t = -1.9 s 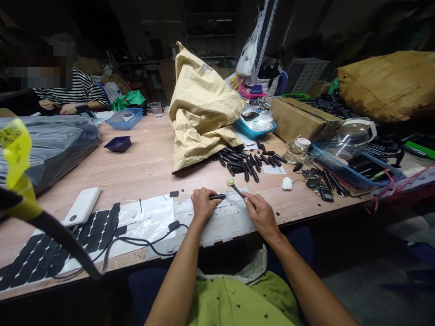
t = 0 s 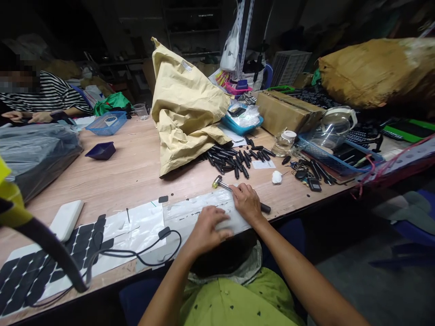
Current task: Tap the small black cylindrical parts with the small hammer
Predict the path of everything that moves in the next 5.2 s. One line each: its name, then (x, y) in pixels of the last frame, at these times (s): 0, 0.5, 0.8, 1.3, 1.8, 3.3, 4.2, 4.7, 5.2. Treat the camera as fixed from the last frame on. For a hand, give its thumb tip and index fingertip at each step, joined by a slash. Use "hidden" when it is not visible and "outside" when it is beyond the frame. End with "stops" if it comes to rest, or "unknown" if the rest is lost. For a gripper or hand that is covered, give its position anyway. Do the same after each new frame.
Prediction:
small hammer with yellow tip and black handle: (231, 190) (229, 192) (229, 191) (230, 189) (230, 189) (231, 189) (227, 197) (223, 197) (232, 191)
black cylindrical part: hidden hidden (203, 164) (212, 196) (212, 195) (213, 196) (208, 191) stops
left hand: (232, 233)/(231, 220) (211, 163)/(209, 164) (203, 172)/(202, 171) (209, 200)/(210, 197) (209, 198)/(210, 196) (210, 199)/(211, 196) (208, 194)/(210, 190) stops
right hand: (234, 192)/(228, 187) (233, 194)/(227, 189) (233, 193)/(227, 188) (232, 191)/(228, 187) (232, 191)/(230, 188) (234, 192)/(231, 189) (232, 201)/(224, 194) (227, 201)/(219, 193) (237, 193)/(231, 189)

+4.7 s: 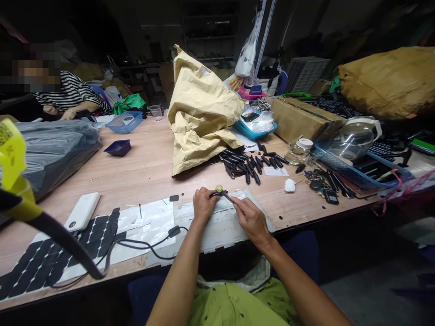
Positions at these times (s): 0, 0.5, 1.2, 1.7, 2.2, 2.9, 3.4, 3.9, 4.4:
small hammer with yellow tip and black handle: (232, 201) (240, 196) (241, 194) (238, 194) (238, 196) (243, 194) (238, 206) (240, 197) (246, 195)
black cylindrical part: hidden hidden hidden hidden (211, 166) (219, 198) (219, 199) (220, 199) (226, 211)
left hand: (216, 196)/(217, 194) (216, 197)/(218, 194) (237, 272)/(239, 262) (225, 171)/(225, 174) (214, 169)/(213, 171) (219, 202)/(219, 199) (221, 201)/(221, 199) (222, 202)/(222, 199) (230, 217)/(228, 213)
right hand: (236, 205)/(227, 197) (246, 198)/(239, 194) (244, 198)/(239, 193) (242, 199)/(237, 193) (240, 199)/(235, 193) (247, 199)/(240, 193) (245, 210)/(236, 204) (246, 202)/(239, 196) (250, 197)/(244, 192)

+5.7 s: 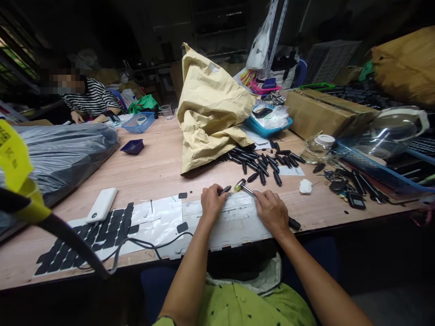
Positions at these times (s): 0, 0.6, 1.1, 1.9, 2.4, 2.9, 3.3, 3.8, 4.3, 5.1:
small hammer with yellow tip and black handle: (254, 195) (257, 195) (258, 196) (258, 196) (256, 194) (252, 199) (249, 206) (244, 210) (263, 199) (264, 198)
black cylindrical part: (225, 189) (231, 204) (232, 206) (231, 203) (230, 202) (230, 201) (230, 201) (227, 202) (238, 214) hidden
left hand: (225, 193)/(223, 191) (233, 201)/(234, 202) (236, 204)/(236, 202) (232, 201)/(235, 202) (229, 201)/(233, 201) (227, 202)/(231, 199) (228, 202)/(231, 199) (228, 204)/(230, 201) (238, 217)/(240, 215) (241, 268)/(245, 260)
right hand: (258, 198)/(253, 192) (260, 197)/(256, 193) (261, 199)/(256, 193) (261, 198)/(256, 193) (260, 197)/(255, 193) (257, 204)/(251, 200) (255, 212)/(247, 207) (248, 215)/(240, 210) (266, 201)/(260, 197) (268, 202)/(262, 197)

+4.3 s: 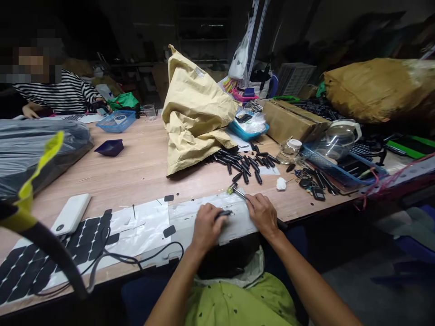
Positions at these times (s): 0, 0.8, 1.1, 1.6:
left hand: (223, 217)/(226, 215) (227, 268)/(231, 260) (241, 272)/(247, 270) (236, 247)/(244, 246)

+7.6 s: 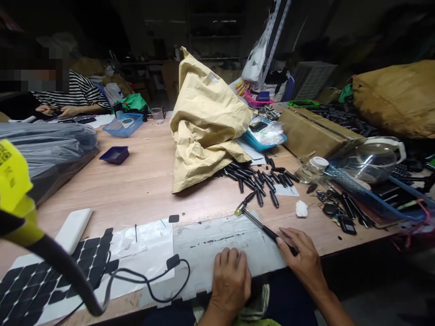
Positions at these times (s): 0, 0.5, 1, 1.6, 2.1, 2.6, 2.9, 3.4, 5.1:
crumpled white tissue: (302, 209) (302, 209) (299, 207) (293, 206) (298, 208) (303, 212) stops
right hand: (280, 239)/(277, 230) (331, 266)/(326, 265) (295, 209)/(293, 202) (296, 203)/(290, 204) (306, 206)/(302, 204) (266, 194)/(267, 179) (260, 141)/(265, 124) (258, 125)/(263, 112) (248, 131)/(257, 115)

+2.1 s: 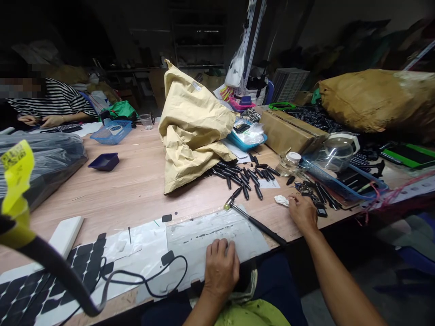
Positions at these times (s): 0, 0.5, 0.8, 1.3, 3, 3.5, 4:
right hand: (290, 198)/(286, 197) (253, 190)/(254, 176) (245, 142)/(248, 126) (242, 127)/(246, 116) (234, 133)/(242, 118) stops

